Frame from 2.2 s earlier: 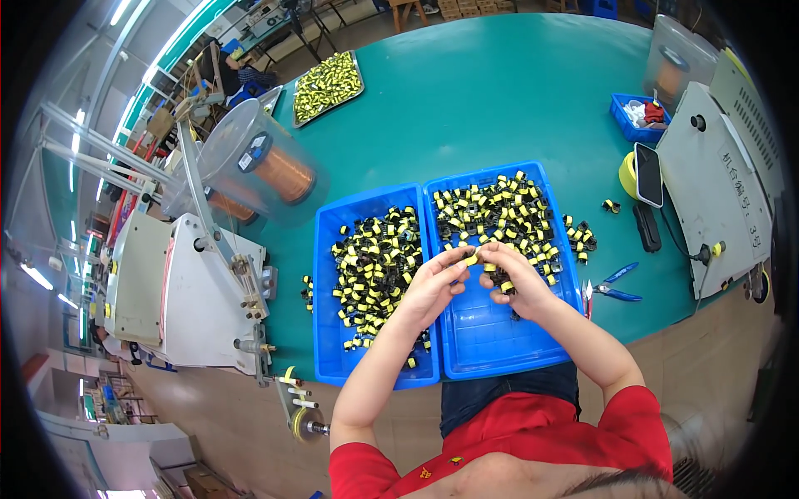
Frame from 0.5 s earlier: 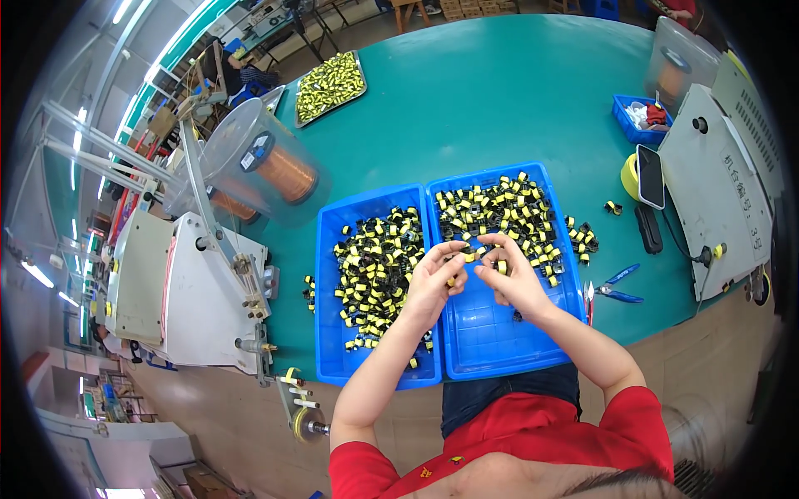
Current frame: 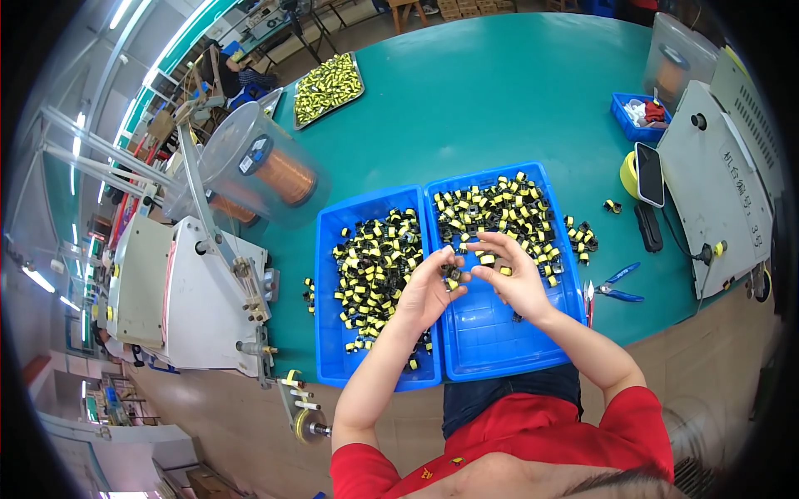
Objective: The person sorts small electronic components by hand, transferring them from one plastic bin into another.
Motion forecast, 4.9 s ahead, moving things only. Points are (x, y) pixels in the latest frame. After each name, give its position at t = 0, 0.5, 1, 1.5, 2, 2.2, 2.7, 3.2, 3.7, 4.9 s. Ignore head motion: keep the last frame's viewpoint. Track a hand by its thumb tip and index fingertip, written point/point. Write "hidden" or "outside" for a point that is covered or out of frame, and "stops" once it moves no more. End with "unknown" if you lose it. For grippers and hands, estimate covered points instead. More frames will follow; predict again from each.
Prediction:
handful of yellow and black components: (496, 264) (497, 267) (495, 271) (498, 288) (501, 293) (492, 278) (485, 255) (478, 267) (469, 267) hidden
left hand: (442, 250)/(455, 253) (466, 265)/(472, 255) (468, 262)/(465, 252) (385, 248)/(373, 239) (476, 278)/(472, 257) (468, 269)/(467, 244) (447, 257)/(458, 251) (468, 269)/(469, 256) (458, 262)/(472, 249) (389, 245)/(379, 249)
right hand: (477, 269)/(480, 237) (475, 276)/(479, 248) (478, 276)/(476, 251) (481, 264)/(474, 269) (486, 253)/(468, 258) (491, 262)/(479, 266) (483, 266)/(484, 241) (483, 275)/(480, 254) (479, 274)/(479, 250) (487, 288)/(497, 256)

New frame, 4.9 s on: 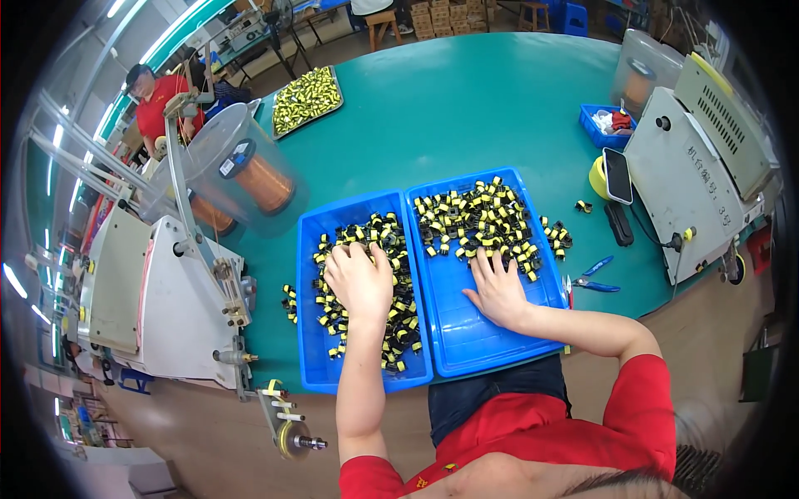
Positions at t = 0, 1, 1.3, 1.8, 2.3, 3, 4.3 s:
left hand: (373, 246)/(362, 251) (390, 247)/(382, 253) (392, 247)/(383, 253) (392, 246)/(383, 251) (394, 246)/(386, 251) (394, 245)/(387, 249) (450, 267)/(448, 253)
right hand: (468, 289)/(476, 257) (463, 290)/(465, 259) (461, 293)/(463, 265) (458, 301)/(456, 271) (453, 300)/(455, 272) (452, 295)/(454, 278) (492, 244)/(470, 260)

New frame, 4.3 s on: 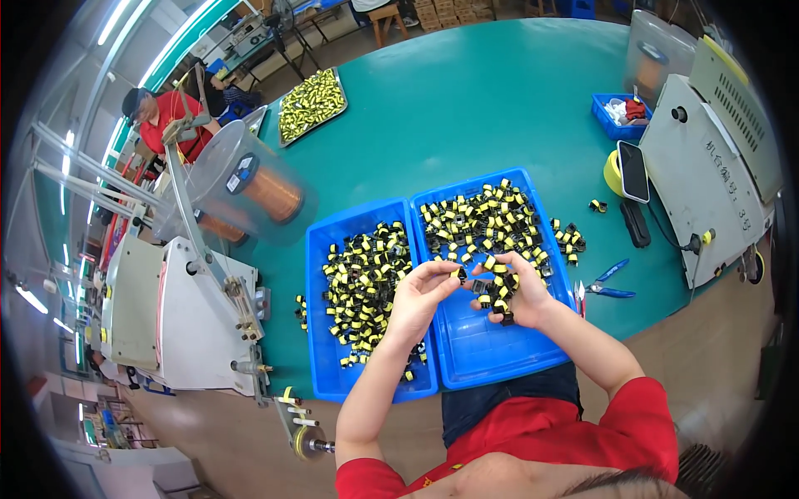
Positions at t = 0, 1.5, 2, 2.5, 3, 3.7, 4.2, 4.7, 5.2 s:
handful of yellow and black components: (497, 289) (489, 305) (488, 304) (488, 306) (495, 292) stops
few yellow and black components: (458, 274) (451, 278) (441, 275) (444, 286) (450, 280) (438, 292) (444, 291) (450, 290) (457, 279)
left hand: (455, 280)/(453, 265) (463, 281)/(461, 262) (460, 278)/(454, 253) (463, 285)/(449, 276) (448, 266)/(459, 264) (437, 258)/(439, 273) (476, 298)/(476, 281) (471, 287)/(463, 270) (463, 279)/(463, 268)
right hand: (499, 253)/(476, 270) (488, 259)/(474, 292) (491, 265)/(483, 298) (483, 265)/(476, 300) (500, 264)/(481, 274) (494, 269)/(467, 276) (493, 267)/(471, 277) (484, 271)/(473, 276) (489, 264)/(474, 278)

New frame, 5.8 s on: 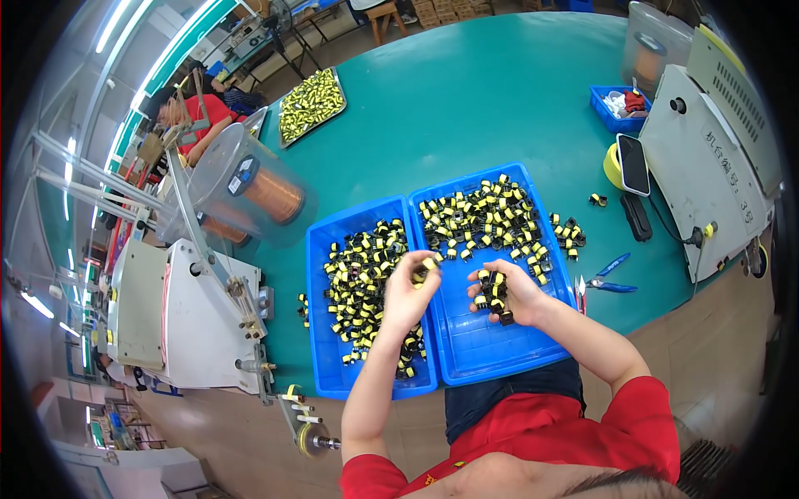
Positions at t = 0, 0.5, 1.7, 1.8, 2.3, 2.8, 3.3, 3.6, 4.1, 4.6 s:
few yellow and black components: hidden hidden (450, 265) (449, 266) (452, 267) (449, 272) (446, 277) (455, 261) (440, 288) (444, 290)
left hand: (430, 268)/(430, 257) (444, 271)/(426, 248) (441, 266)/(454, 250) (440, 266)/(454, 250) (451, 271)/(453, 251) (475, 288)/(464, 266) (470, 281)/(463, 264) (450, 267)/(456, 245) (445, 265)/(446, 257) (474, 292)/(470, 273)

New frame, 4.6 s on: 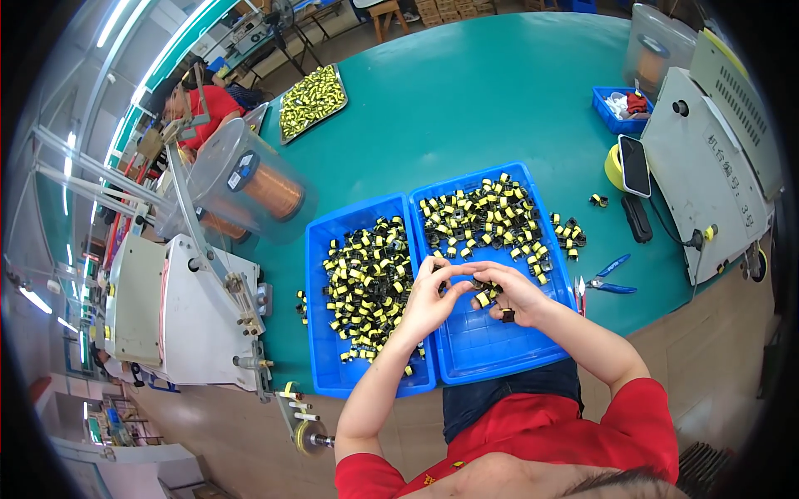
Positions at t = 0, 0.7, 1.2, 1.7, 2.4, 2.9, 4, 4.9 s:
few yellow and black components: (443, 288) (447, 283) (445, 285) (448, 278) (450, 289) (454, 281) hidden (454, 267)
left hand: (473, 291)/(469, 271) (471, 286)/(465, 272) (476, 285)/(466, 265) (441, 259)/(458, 252) (466, 272)/(471, 272) (457, 267)/(464, 269) (475, 294)/(473, 271) (458, 271)/(455, 250)
right hand: (480, 273)/(466, 270) (476, 268)/(470, 270) (479, 268)/(477, 273) (490, 255)/(474, 267) (484, 257)/(457, 259) (483, 262)/(465, 256) (487, 264)/(471, 280) (478, 267)/(465, 275)

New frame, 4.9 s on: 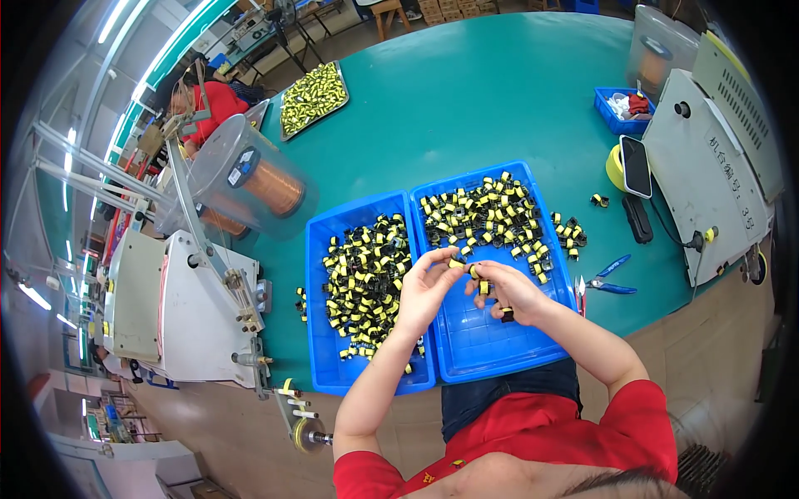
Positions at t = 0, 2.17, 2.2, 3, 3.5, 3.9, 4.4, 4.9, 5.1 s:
handful of yellow and black components: (483, 284) (502, 294) (501, 290) (489, 273) (482, 269) (474, 286) hidden hidden hidden
few yellow and black components: (454, 264) (456, 284) (456, 284) (449, 276) (442, 277) (438, 275) (432, 272) hidden hidden
left hand: (459, 269)/(456, 248) (465, 275)/(467, 257) (461, 271)/(468, 256) (442, 259)/(461, 249) (460, 268)/(454, 272) (464, 272)/(474, 269) (442, 261)/(440, 260) (346, 260)/(338, 269) (355, 248)/(349, 258)
right hand: (479, 265)/(465, 273) (491, 265)/(478, 272) (491, 265)/(477, 273) (479, 279)/(475, 271) (473, 273)/(476, 256) (467, 295)/(475, 265) (469, 289)/(472, 263) (464, 301)/(461, 274) (443, 259)/(430, 218)

